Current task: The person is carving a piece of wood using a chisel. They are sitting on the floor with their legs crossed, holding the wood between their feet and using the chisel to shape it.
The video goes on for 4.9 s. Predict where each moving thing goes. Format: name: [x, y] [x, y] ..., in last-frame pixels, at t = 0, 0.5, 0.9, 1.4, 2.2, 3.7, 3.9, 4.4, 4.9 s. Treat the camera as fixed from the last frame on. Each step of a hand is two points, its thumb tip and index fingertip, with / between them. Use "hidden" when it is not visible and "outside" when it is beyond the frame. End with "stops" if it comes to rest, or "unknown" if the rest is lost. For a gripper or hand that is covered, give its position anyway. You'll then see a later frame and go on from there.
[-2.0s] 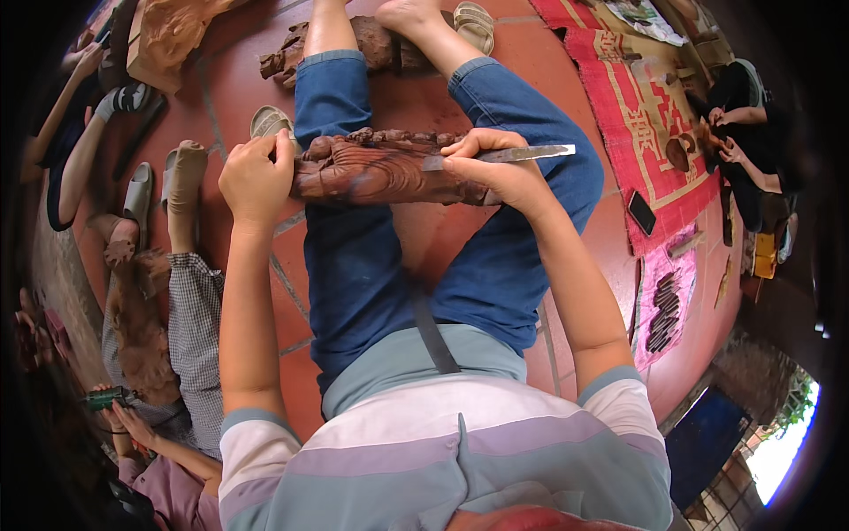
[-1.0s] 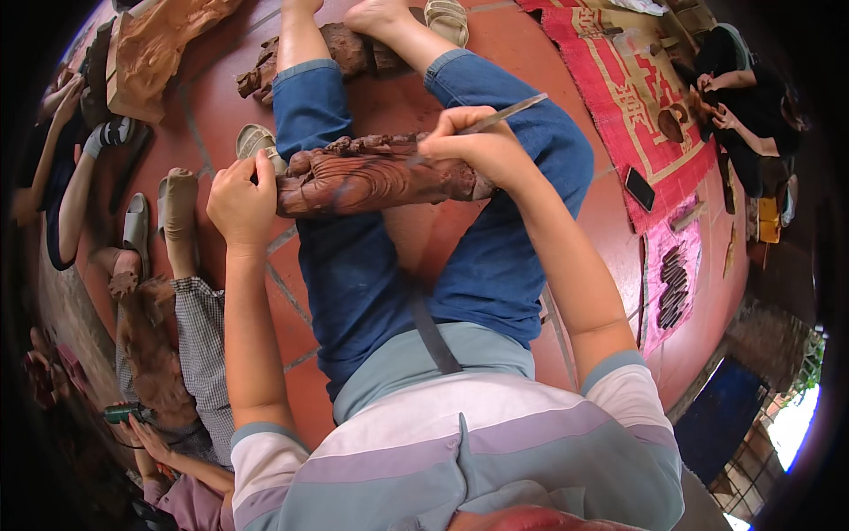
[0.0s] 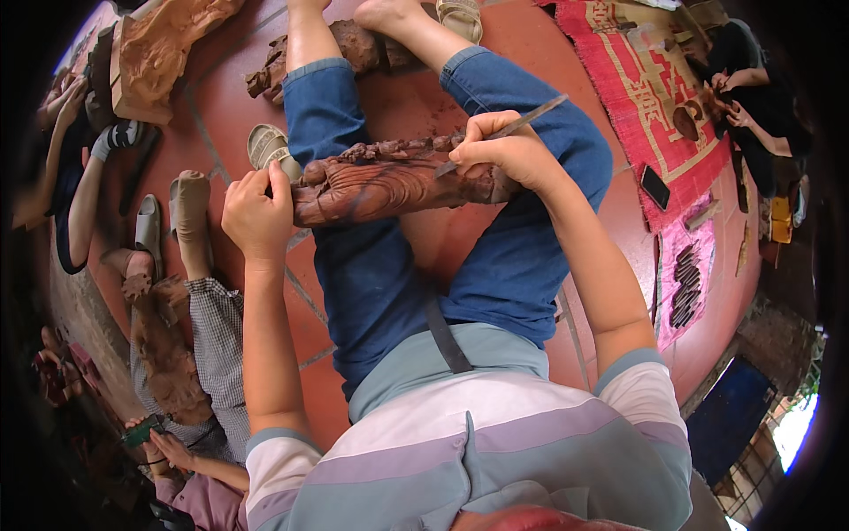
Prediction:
flat steel chisel: [504, 133] [475, 118] [480, 122] [508, 127] [483, 112] [476, 129] [505, 130] [527, 142] [483, 160]
right hand: [450, 155]/[466, 155] [423, 148]/[439, 150] [430, 149]/[444, 153] [442, 147]/[460, 150] [440, 154]/[455, 155] [427, 159]/[442, 161] [460, 160]/[469, 164] [472, 162]/[486, 167] [425, 171]/[437, 171]

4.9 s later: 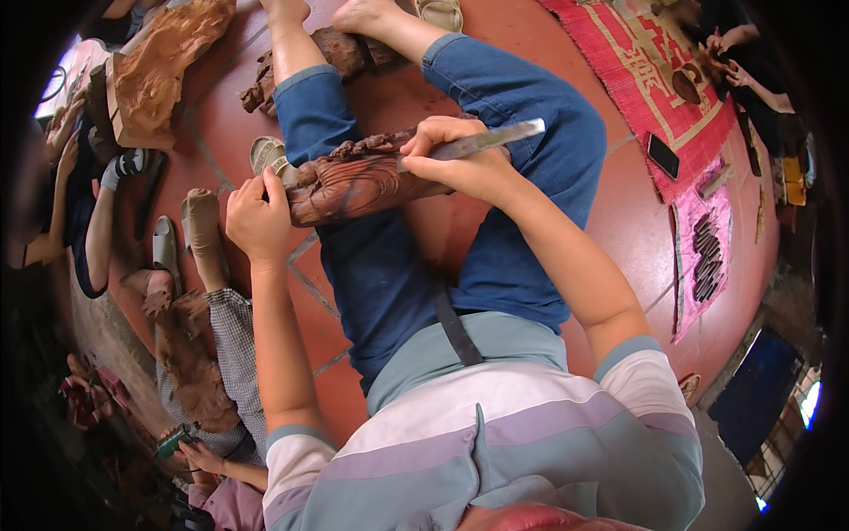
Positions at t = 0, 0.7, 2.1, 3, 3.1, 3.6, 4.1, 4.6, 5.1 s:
flat steel chisel: [470, 145] [504, 203] [527, 148] [510, 177] [497, 177] [507, 167] [496, 168] [517, 153] [501, 140]
reddish-brown carved wooden statue: [370, 179] [378, 177] [385, 194] [371, 181] stops
left hand: [270, 170]/[271, 190] [272, 169]/[274, 187] [279, 199]/[284, 220] [490, 245]/[446, 179] [486, 244]/[437, 181] [479, 231]/[438, 168] [478, 234]/[433, 169] [494, 232]/[452, 163] [496, 223]/[449, 154]
right hand: [414, 164]/[426, 162] [454, 188]/[471, 187] [487, 165]/[486, 158] [465, 168]/[467, 166] [457, 168]/[459, 165] [458, 161]/[463, 164] [449, 165]/[456, 169] [467, 153]/[473, 155] [461, 146]/[468, 146]

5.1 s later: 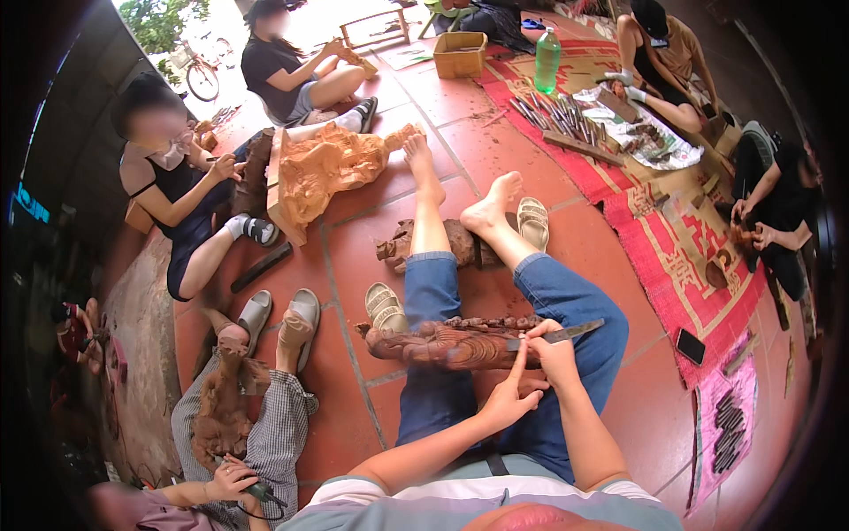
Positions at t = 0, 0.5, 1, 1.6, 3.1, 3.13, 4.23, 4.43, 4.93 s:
flat steel chisel: [556, 336] [546, 363] [553, 383] [555, 375] [562, 358] [560, 359] [551, 323] [548, 323] [543, 318]
left hand: [540, 395]/[519, 342] [528, 397]/[508, 351] [527, 409]/[517, 361] [521, 411]/[513, 359] [535, 410]/[519, 358] [534, 408]/[515, 357] [537, 398]/[512, 341] [542, 393]/[509, 341] [535, 395]/[514, 344]
right hand: [528, 336]/[533, 337] [523, 357]/[520, 357] [528, 364]/[528, 371] [528, 365]/[527, 368] [532, 357]/[530, 358] [529, 357]/[527, 358] [525, 339]/[523, 337] stops

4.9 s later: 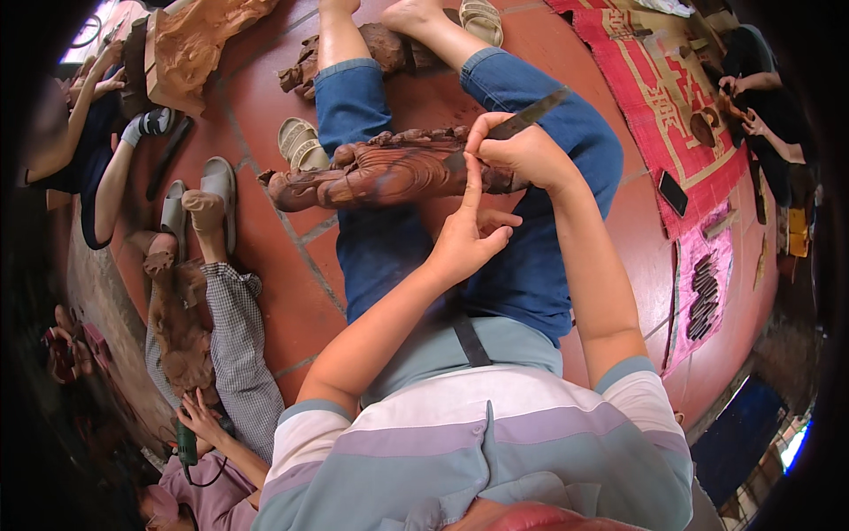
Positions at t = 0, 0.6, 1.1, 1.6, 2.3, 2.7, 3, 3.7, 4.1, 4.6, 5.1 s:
flat steel chisel: [509, 127] [520, 183] [544, 153] [543, 151] [539, 163] [530, 177] [531, 171] [522, 174] [538, 183] [533, 192] [548, 177]
reddish-brown carved wooden statue: [397, 170] [388, 168] [403, 173] [409, 181] stops
left hand: [506, 231]/[472, 162] [285, 158]/[291, 163] [290, 156]/[296, 166] [298, 162]/[300, 178] stops
right hand: [480, 150]/[477, 148] [477, 178]/[488, 171] [503, 162]/[512, 160] [503, 174]/[515, 170] [495, 176]/[506, 170] [489, 183]/[500, 180] [488, 184]/[495, 180] [487, 183]/[492, 176] [496, 187]/[501, 182] [490, 194]/[500, 189] [502, 180]/[509, 177]

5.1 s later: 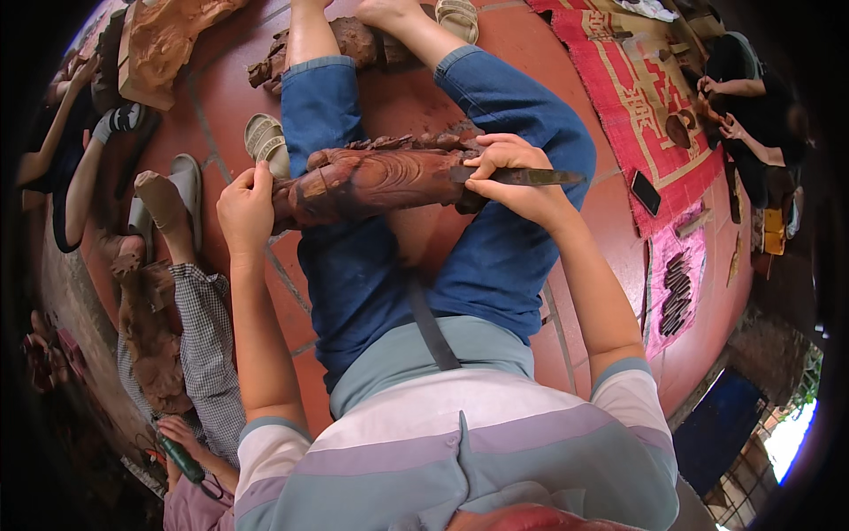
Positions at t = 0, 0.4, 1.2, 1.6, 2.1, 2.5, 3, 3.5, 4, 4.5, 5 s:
flat steel chisel: [517, 177] [506, 154] [507, 144] [497, 151] [533, 168] [514, 156] [500, 156] [511, 197] [552, 187] [531, 176] [359, 184]
reddish-brown carved wooden statue: [370, 179] [368, 179] [371, 176] [368, 175] [368, 175] [370, 178] [370, 178] [373, 178] [375, 175] [400, 165] [400, 165]
left hand: [260, 162]/[264, 176] [260, 160]/[263, 176] [261, 158]/[264, 176] [259, 157]/[262, 174] [259, 155]/[261, 172] [261, 158]/[265, 172] [263, 156]/[269, 172] [261, 158]/[267, 171] [269, 157]/[255, 142] [461, 260]/[461, 233] [401, 187]/[392, 158]
right hand: [470, 179]/[477, 176] [460, 174]/[468, 170] [460, 168]/[469, 165] [455, 168]/[462, 167] [482, 172]/[487, 172] [460, 171]/[468, 170] [460, 166]/[462, 162] [460, 182]/[461, 185] [501, 171]/[506, 168] [486, 185]/[493, 179] [284, 177]/[313, 176]

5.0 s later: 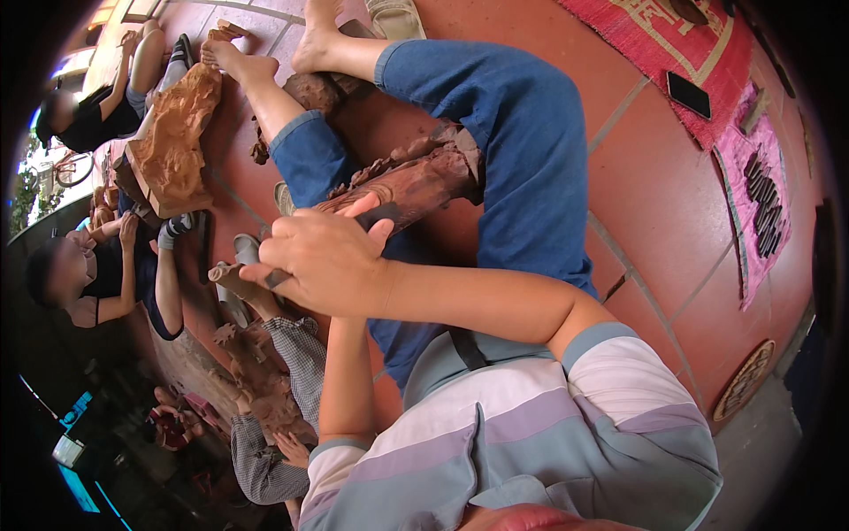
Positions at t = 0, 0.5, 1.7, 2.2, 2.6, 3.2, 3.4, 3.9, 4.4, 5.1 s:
flat steel chisel: [332, 243] [330, 208] [310, 197] [327, 175] [340, 208] [357, 218] [329, 242] [353, 211] [445, 273] [470, 175]
left hand: [383, 220]/[366, 197] [382, 189]/[358, 160] [361, 188]/[341, 165] [372, 178]/[354, 155] [381, 192]/[359, 168] [389, 196]/[372, 174] [383, 206]/[367, 186] [388, 197]/[377, 179] [434, 299]/[426, 287] [264, 245]/[260, 230]
right hand: [259, 276]/[284, 261] [260, 200]/[296, 206] [239, 200]/[268, 204] [251, 183]/[273, 188] [262, 221]/[293, 220] [279, 238]/[313, 235] [269, 256]/[299, 252] [279, 230]/[312, 228] [425, 294]/[409, 283] [436, 182]/[432, 177]

